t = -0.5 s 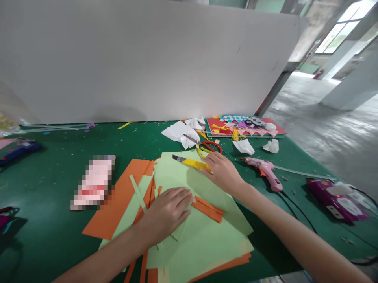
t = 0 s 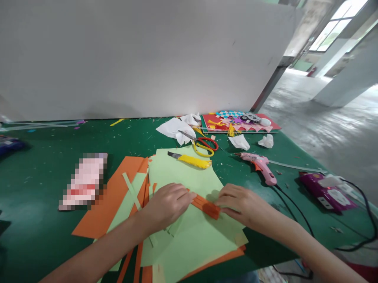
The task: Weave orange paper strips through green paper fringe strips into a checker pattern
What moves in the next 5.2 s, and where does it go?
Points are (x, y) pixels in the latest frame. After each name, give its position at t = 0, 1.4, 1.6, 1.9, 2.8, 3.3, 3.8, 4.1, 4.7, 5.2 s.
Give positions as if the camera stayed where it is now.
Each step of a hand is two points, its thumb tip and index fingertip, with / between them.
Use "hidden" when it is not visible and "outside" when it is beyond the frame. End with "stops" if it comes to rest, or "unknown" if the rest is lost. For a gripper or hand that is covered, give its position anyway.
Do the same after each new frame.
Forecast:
pink hot glue gun: (259, 163) (259, 162) (259, 162) (245, 161) (219, 175) (218, 176) (219, 176) (218, 176) (219, 177) (223, 174)
left hand: (190, 200)/(196, 198) (191, 190)/(185, 201) (190, 191)/(186, 200) (191, 190)/(186, 199) (192, 190)/(186, 198) (192, 190)/(182, 201) (192, 191)/(184, 200) (192, 190)/(184, 199) (192, 190)/(185, 199) (193, 193)/(188, 197)
right hand: (221, 208)/(217, 210) (254, 169)/(266, 173) (254, 167)/(266, 170) (246, 174)/(255, 167) (225, 187)/(228, 178) (225, 186)/(228, 179) (225, 186)/(228, 179) (224, 186)/(228, 179) (224, 188)/(229, 179) (226, 187)/(233, 176)

